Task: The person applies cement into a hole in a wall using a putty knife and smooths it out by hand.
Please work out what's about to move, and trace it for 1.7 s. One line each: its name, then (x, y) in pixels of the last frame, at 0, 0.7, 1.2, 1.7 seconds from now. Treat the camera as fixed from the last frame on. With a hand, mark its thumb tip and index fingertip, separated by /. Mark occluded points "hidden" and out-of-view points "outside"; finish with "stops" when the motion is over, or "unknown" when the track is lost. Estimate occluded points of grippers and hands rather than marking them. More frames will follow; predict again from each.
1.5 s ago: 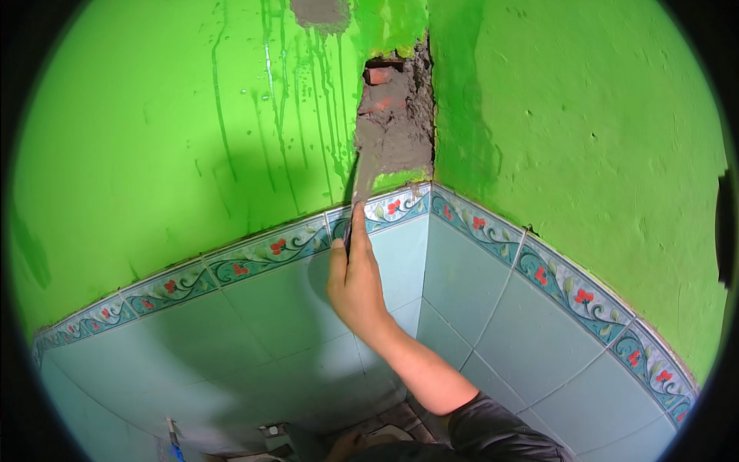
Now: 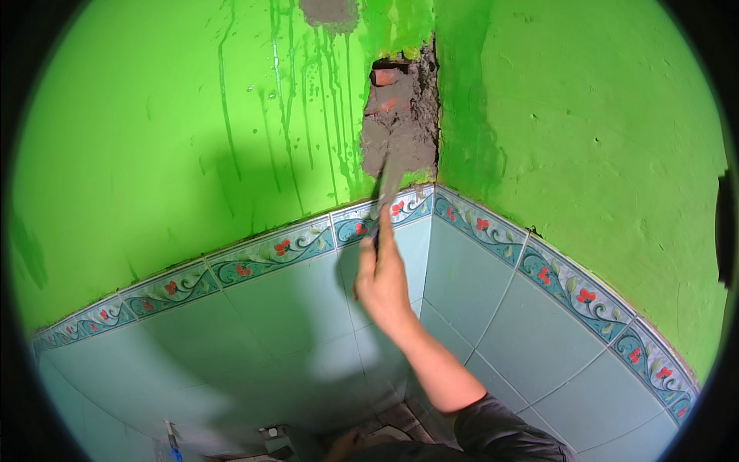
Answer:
metal putty knife with dark handle: (387, 192) (278, 380) outside hidden
left hand: (367, 434)/(353, 435) (348, 453)/(345, 451) outside outside
right hand: (370, 241)/(388, 214) (314, 405)/(291, 382) (272, 456)/(271, 452) outside

